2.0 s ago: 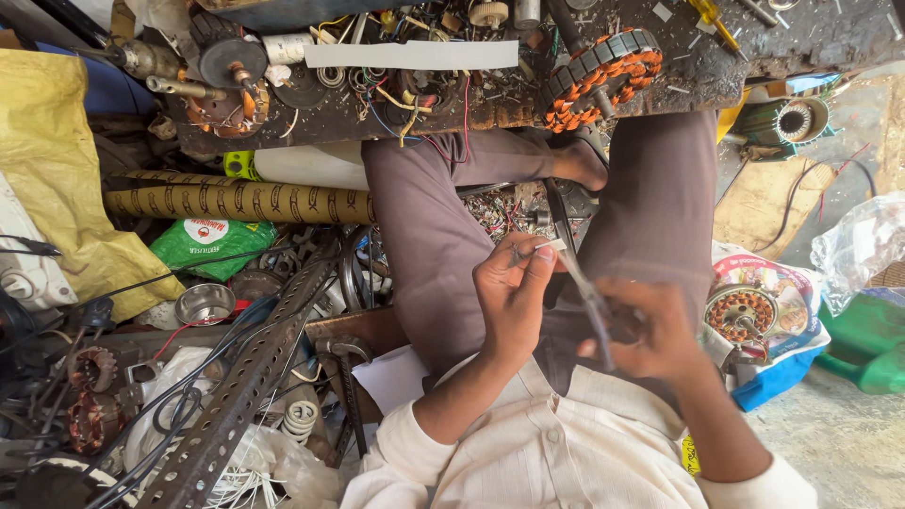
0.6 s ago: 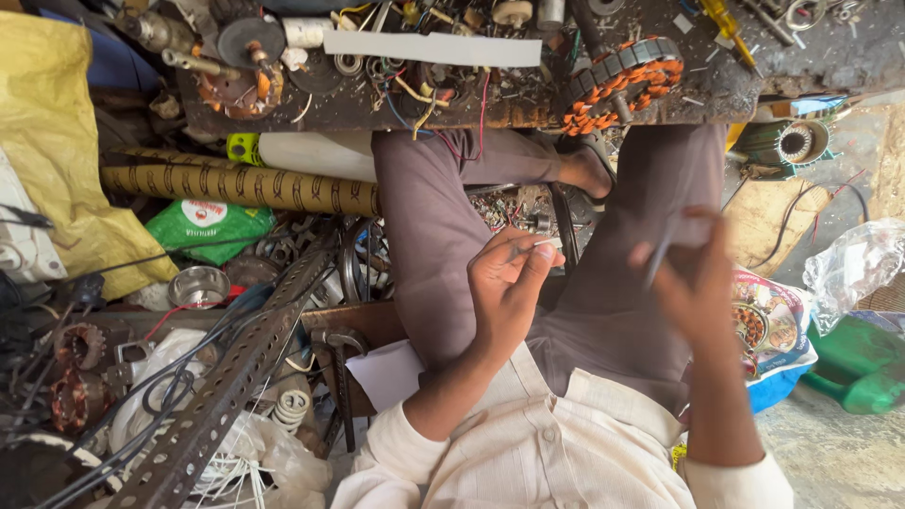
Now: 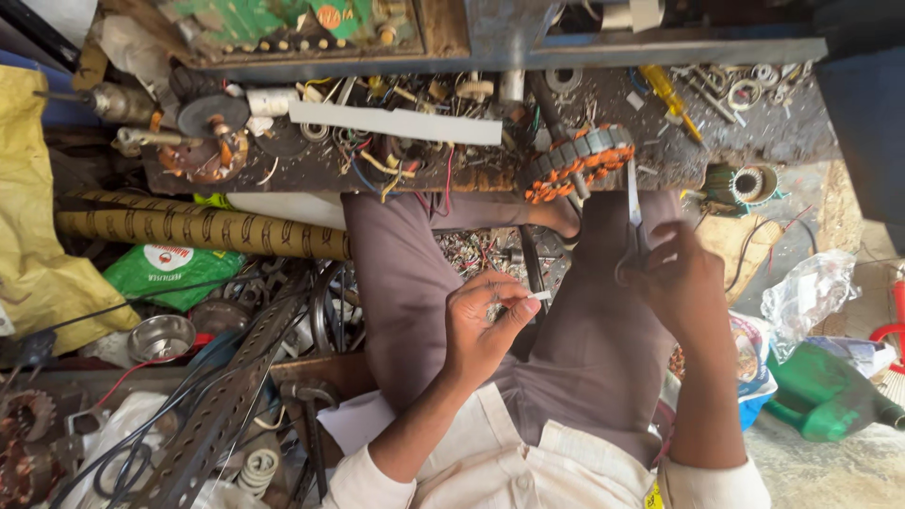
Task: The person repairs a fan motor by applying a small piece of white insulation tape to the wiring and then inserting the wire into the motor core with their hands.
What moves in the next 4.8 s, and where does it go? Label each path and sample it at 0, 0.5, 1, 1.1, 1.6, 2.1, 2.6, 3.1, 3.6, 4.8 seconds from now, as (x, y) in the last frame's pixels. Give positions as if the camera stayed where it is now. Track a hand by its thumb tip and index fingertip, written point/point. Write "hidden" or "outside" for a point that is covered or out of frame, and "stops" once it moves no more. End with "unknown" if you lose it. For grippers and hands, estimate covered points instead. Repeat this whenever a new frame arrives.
grey-handled scissors: (635, 226) (603, 178) stops
copper-wound fan motor core with shaft: (581, 163) (581, 163) (585, 155) (582, 156) (590, 159) (587, 153) (585, 152) (581, 161) (586, 160) (594, 202)
small white insulation piece: (539, 296) (581, 263) (596, 163) (593, 168) (592, 168) (588, 171) (586, 173) (585, 176) (584, 177) (592, 215)
left hand: (536, 301)/(524, 297) (568, 267)/(565, 259) (570, 175)/(568, 140) (571, 176)/(571, 136) (583, 180)/(579, 146) (583, 175)/(581, 138) (585, 173)/(580, 135) (579, 185)/(568, 146) (587, 190)/(565, 146) (591, 221)/(582, 180)
right hand: (623, 274)/(656, 236) (584, 269)/(583, 261) (612, 170)/(601, 154) (608, 175)/(602, 160) (614, 173)/(603, 162) (609, 172)/(594, 158) (606, 176)/(586, 158) (594, 187)/(603, 164) (589, 181)/(600, 167) (599, 221)/(613, 208)

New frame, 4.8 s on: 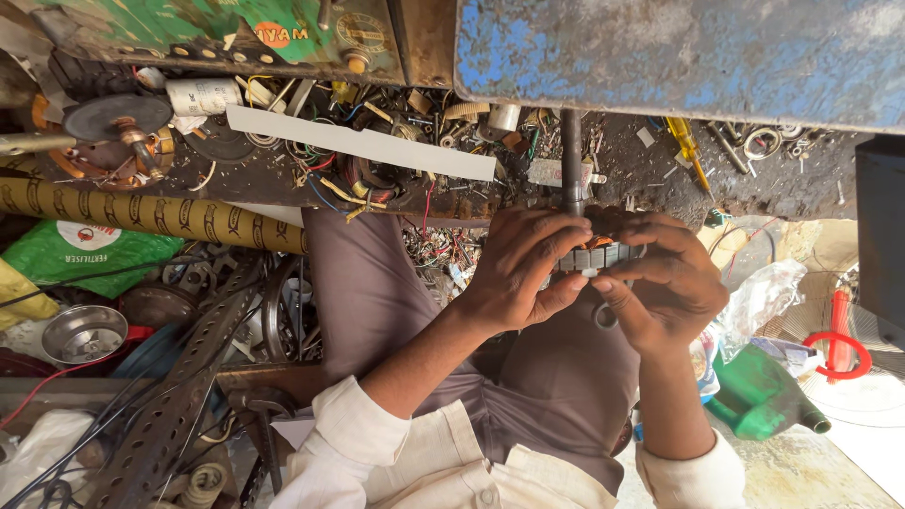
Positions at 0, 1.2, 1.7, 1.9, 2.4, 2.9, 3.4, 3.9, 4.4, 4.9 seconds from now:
copper-wound fan motor core with shaft: (591, 256) (584, 259) (597, 255) (594, 252) (601, 244) (596, 248) (595, 259) (592, 261) (600, 251) (601, 239)
left hand: (585, 279)/(582, 231) (581, 277)/(578, 235) (594, 276)/(593, 234) (593, 275)/(590, 229) (595, 277)/(596, 228) (595, 271)/(593, 226) (591, 278)/(590, 238) (592, 279)/(592, 245) (597, 270)/(598, 239) (589, 255)/(598, 218)
right hand: (594, 279)/(613, 267) (583, 274)/(608, 279) (597, 265)/(609, 265) (593, 258)/(610, 262) (609, 264)/(612, 264) (602, 264)/(617, 268) (597, 271)/(615, 282) (599, 270)/(612, 283) (604, 269)/(621, 272) (600, 255)/(621, 260)

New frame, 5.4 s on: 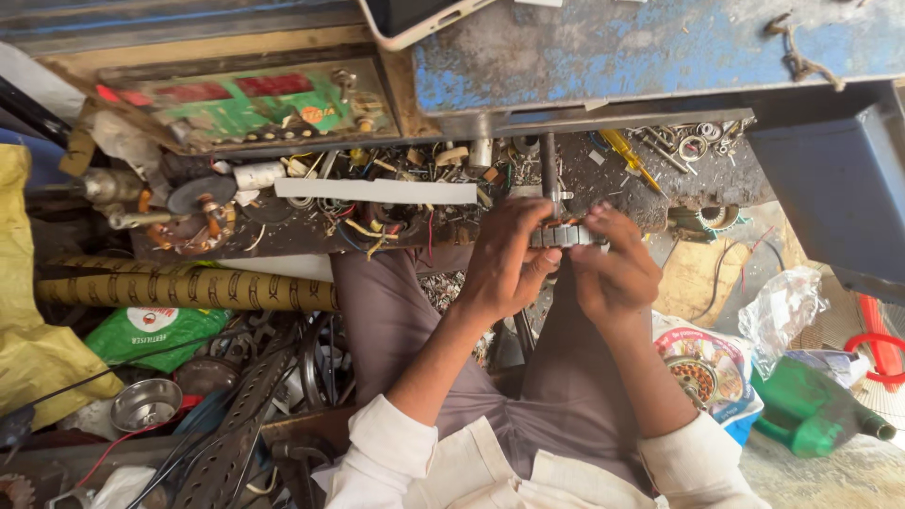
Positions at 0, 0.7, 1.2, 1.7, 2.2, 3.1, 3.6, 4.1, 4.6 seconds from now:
grey-handled scissors: hidden (609, 299) (613, 292) (595, 313) (633, 380) (540, 432) (542, 446) (542, 436) (533, 425)
copper-wound fan motor core with shaft: (564, 235) (543, 263) stops
long white insulation strip: (376, 191) (382, 205) (468, 337) (488, 399) (482, 412) (473, 433) (478, 437) (473, 430) (461, 419)
left hand: (556, 254)/(551, 214) (454, 218)/(432, 185) (470, 349)/(466, 340) (491, 398)/(493, 387) (490, 405)/(497, 401) (500, 421)/(498, 420) (497, 425)/(501, 419) (493, 414)/(504, 406) (490, 402)/(491, 402)
right hand: (573, 247)/(579, 247) (612, 305)/(631, 283) (604, 325)/(627, 286) (604, 335)/(618, 304) (622, 400)/(626, 358) (538, 481)/(539, 446) (542, 499)/(538, 450) (549, 486)/(547, 453) (539, 471)/(545, 447)

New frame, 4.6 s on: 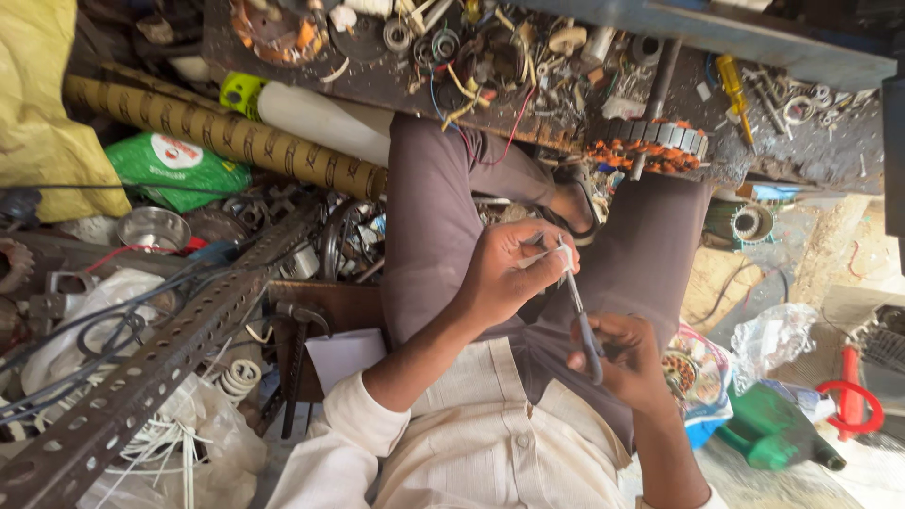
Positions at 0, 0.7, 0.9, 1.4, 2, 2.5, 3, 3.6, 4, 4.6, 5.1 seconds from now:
grey-handled scissors: (580, 311) (708, 208) (688, 191) (676, 198) (692, 187) stops
long white insulation strip: (537, 259) (428, 89) (433, 51) (433, 109) stops
small white insulation piece: (566, 257) hidden hidden hidden (559, 248) (583, 276) (590, 287) (588, 289) (584, 306) (565, 333) hidden
left hand: (564, 257)/(560, 262) outside outside (365, 12)/(354, 28) (546, 247)/(536, 230) (580, 277)/(577, 269) (591, 287)/(560, 277) (590, 293)/(563, 268) (581, 305)/(554, 298) (556, 325)/(536, 314) (574, 317)/(536, 325)
right hand: (570, 361)/(578, 342) (672, 241)/(706, 232) (661, 221)/(689, 223) (652, 220)/(701, 199) (598, 281)/(603, 255) (594, 279)/(590, 273) (599, 290)/(594, 288) (591, 288)/(592, 293) (588, 308)/(581, 306) (574, 336)/(568, 340) (583, 337)/(571, 334)

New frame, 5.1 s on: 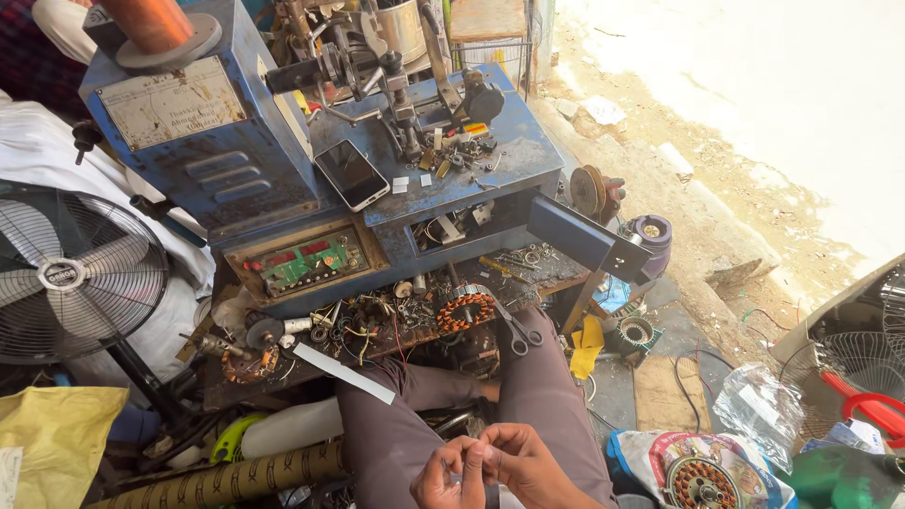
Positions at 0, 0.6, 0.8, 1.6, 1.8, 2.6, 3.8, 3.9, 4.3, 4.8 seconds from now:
small white insulation piece: hidden hidden hidden (474, 444) (469, 443) (467, 445) (470, 435) (465, 435) (459, 431) (448, 443)
left hand: (480, 443)/(460, 468) (481, 441)/(467, 448) (473, 448)/(467, 455) (468, 445)/(469, 446) (460, 446)/(465, 441) (458, 439)/(457, 447) (465, 433)/(467, 441) (463, 435)/(462, 439) (445, 425)/(456, 428) (450, 437)/(455, 440)
right hand: (484, 447)/(479, 454) (489, 451)/(490, 444) (490, 458)/(486, 448) (481, 447)/(478, 439) (479, 445)/(475, 437) (481, 442)/(476, 437) (473, 433)/(473, 439) (468, 428)/(475, 435) (469, 444)/(468, 436) (499, 364)/(500, 366)

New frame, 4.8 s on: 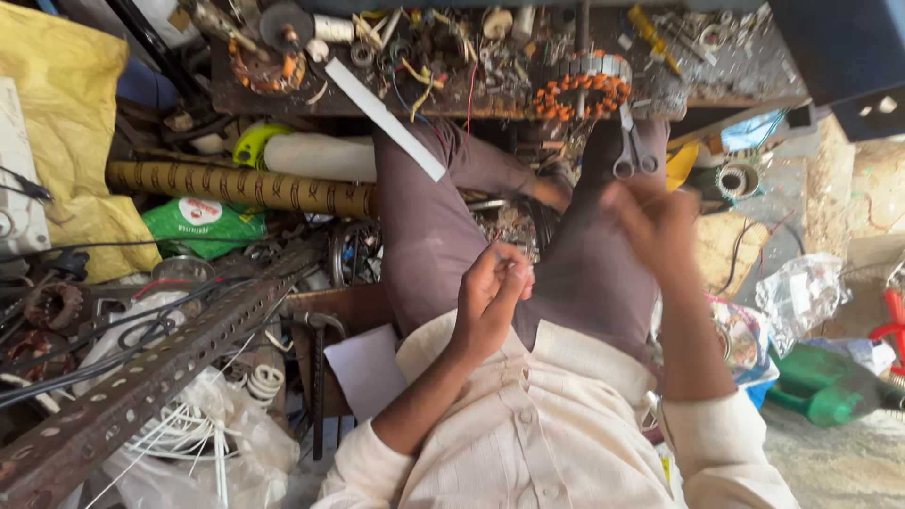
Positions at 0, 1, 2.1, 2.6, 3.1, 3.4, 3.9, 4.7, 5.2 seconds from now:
grey-handled scissors: (631, 144) (566, 319) (650, 152) (639, 150) stops
copper-wound fan motor core with shaft: (581, 86) (581, 86) (581, 86) (581, 86) (581, 86) (588, 88) (583, 61) stops
small white insulation piece: (518, 271) (531, 282) (530, 248) (533, 197) (579, 166) (616, 102) (603, 64) (591, 66) (587, 59)
left hand: (524, 267)/(526, 271) (530, 288)/(528, 279) (524, 250)/(518, 241) (533, 202)/(526, 195) (550, 143)/(528, 119) (584, 90)/(582, 61) (587, 67)/(575, 27) (575, 60)/(575, 35) (574, 68)/(577, 36)
right hand: (606, 197)/(604, 199) (564, 369)/(574, 314) (624, 173)/(654, 160) (599, 182)/(611, 169) (576, 174)/(581, 162) (612, 104)/(621, 97) (609, 62)/(620, 46) (615, 75)/(603, 51) (599, 66)/(593, 56)

